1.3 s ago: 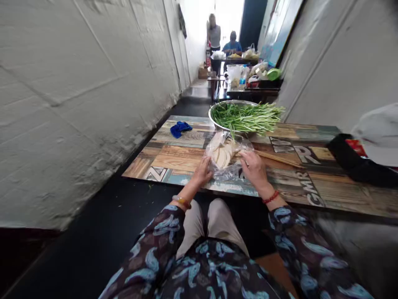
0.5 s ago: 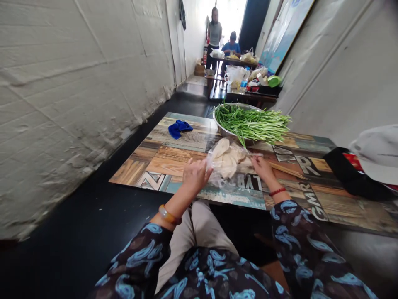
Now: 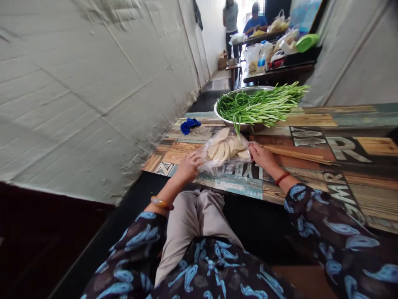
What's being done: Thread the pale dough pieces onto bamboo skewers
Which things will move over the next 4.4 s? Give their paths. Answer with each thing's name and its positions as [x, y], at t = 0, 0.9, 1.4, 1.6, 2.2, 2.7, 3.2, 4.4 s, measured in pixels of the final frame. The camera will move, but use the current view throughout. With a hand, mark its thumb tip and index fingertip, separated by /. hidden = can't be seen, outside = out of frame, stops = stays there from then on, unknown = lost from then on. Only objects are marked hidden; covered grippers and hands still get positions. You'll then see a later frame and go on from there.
pale half-round dough piece: hidden hidden hidden hidden [213, 138] [212, 140] hidden [208, 147]
left hand: [198, 168]/[205, 165] [215, 136]/[216, 134] [221, 138]/[220, 135] [214, 132]/[216, 135] [210, 150]/[211, 148] [208, 149]/[211, 152] unknown
right hand: [251, 148]/[249, 152] [249, 150]/[244, 146] [249, 147]/[250, 131] [247, 148]/[248, 134] [218, 147]/[214, 147] [215, 149]/[213, 152] [204, 151]/[205, 155] [213, 165]/[213, 166]

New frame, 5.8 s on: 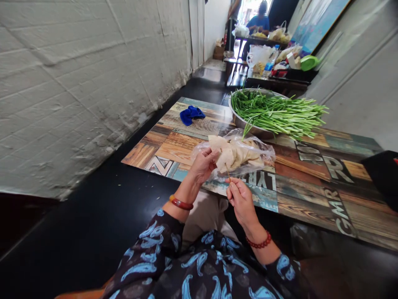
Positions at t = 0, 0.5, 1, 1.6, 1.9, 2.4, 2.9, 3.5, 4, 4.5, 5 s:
clear plastic bag of dough pieces: [240, 154] [240, 154] [229, 153] [229, 153] [228, 148] [232, 152] stops
pale half-round dough piece: [222, 154] [206, 146] [206, 148] [206, 147] [206, 147] [206, 146] [202, 150] stops
bamboo skewer: [228, 174] [208, 172] [199, 171] hidden hidden hidden hidden hidden hidden hidden hidden
bundle of bamboo skewers: [299, 168] [299, 168] [299, 168] [299, 168] [299, 168] [304, 170] [301, 177] [289, 186] [290, 185] stops
left hand: [221, 152]/[222, 149] [211, 145]/[209, 142] [209, 147]/[206, 136] unknown
right hand: [230, 182]/[225, 182] [235, 165]/[229, 160] [247, 142]/[244, 140] [222, 136]/[215, 129] [231, 134]/[223, 130] [282, 160]/[276, 157] [281, 171]/[278, 167] [273, 188]/[265, 180] stops

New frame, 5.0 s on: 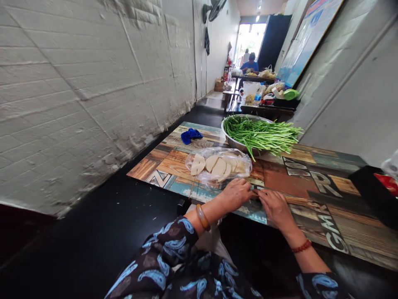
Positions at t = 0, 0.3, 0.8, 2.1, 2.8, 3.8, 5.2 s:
pale half-round dough piece: [211, 163] [211, 163] [211, 163] hidden [217, 168] [202, 181] [208, 186]
bamboo skewer: hidden hidden [198, 190] [246, 213] [247, 210] [228, 225] [233, 232]
left hand: [250, 198]/[247, 197] [244, 194]/[243, 195] [198, 189]/[199, 193] [220, 163]/[217, 163] [216, 160]/[218, 162] [205, 181]/[206, 177] [212, 189]/[210, 181]
right hand: [261, 199]/[255, 192] [262, 199]/[256, 192] [271, 192]/[267, 187] [239, 196]/[236, 192] [239, 195]/[236, 192] [220, 217]/[217, 209] [227, 226]/[221, 212]

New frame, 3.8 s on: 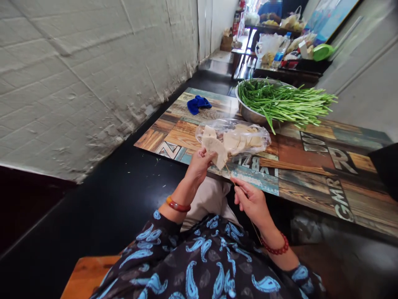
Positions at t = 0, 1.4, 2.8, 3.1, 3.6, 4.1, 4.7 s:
pale half-round dough piece: [216, 152] [224, 157] [230, 161] [230, 162] [230, 164] [230, 166] [230, 168]
bamboo skewer: [242, 194] [247, 201] [246, 196] stops
left hand: [220, 153]/[218, 149] [227, 161]/[224, 153] [233, 162]/[231, 158] [234, 162]/[232, 160] [230, 160]/[230, 159] [230, 162]/[230, 161] [230, 163]/[230, 162]
right hand: [235, 188]/[230, 180] [241, 195]/[234, 183] [243, 191]/[236, 180] [241, 188]/[235, 178] [241, 189]/[237, 181] [242, 191]/[237, 184] [243, 193]/[237, 185]

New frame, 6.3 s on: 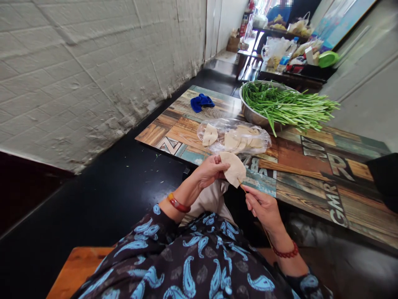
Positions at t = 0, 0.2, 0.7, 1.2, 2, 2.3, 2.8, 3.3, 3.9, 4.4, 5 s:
bamboo skewer: hidden hidden hidden hidden hidden [205, 154] [210, 145] [210, 145] hidden hidden hidden
pale half-round dough piece: [234, 168] [235, 168] [236, 168] [235, 169] [237, 169] [241, 161] [244, 147] [243, 130] [239, 137] [244, 145] [242, 151]
bamboo skewer: [246, 194] [245, 192] [245, 191] [245, 192] [245, 190] [249, 183] [253, 163] [254, 144] [247, 154] [253, 163] [250, 168]
left hand: [234, 168]/[235, 163] [236, 168]/[236, 163] [237, 166]/[236, 163] [236, 165]/[236, 164] [234, 158]/[235, 162] [212, 128]/[210, 131] [214, 124]/[212, 116] [214, 126]/[215, 117] [234, 130]/[230, 136] [241, 138]/[236, 137] [239, 146]/[235, 143]
right hand: [246, 195]/[239, 188] [246, 194]/[239, 186] [244, 190]/[239, 186] [243, 189]/[241, 190] [244, 186]/[242, 190] [248, 178]/[246, 181] [254, 161]/[250, 165] [254, 142]/[251, 146] [246, 151]/[243, 154] [251, 159]/[248, 163] [246, 161]/[245, 166]

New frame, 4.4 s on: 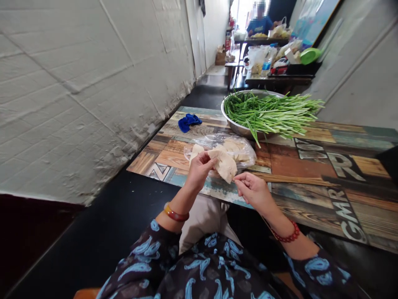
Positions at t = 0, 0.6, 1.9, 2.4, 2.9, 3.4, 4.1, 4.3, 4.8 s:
pale half-round dough piece: [225, 165] [224, 172] [221, 175] [220, 178] [219, 177] [210, 171] [205, 171] [209, 173] [203, 169]
bamboo skewer: [238, 183] [235, 190] [233, 191] [230, 193] [229, 192] [225, 199] [215, 200] [217, 201] [209, 196]
left hand: [219, 160]/[216, 158] [219, 167]/[216, 164] [212, 168]/[215, 166] [211, 170]/[215, 168] [211, 169]/[213, 169] [202, 159]/[213, 160] [208, 166]/[210, 165] [211, 168]/[214, 167] [195, 162]/[202, 164]
right hand: [233, 180]/[233, 183] [229, 183]/[230, 187] [232, 192]/[228, 188] [228, 191]/[230, 196] [225, 190]/[228, 192] [224, 202]/[225, 202] [211, 201]/[214, 202] [212, 198]/[214, 199] [203, 191]/[205, 192]

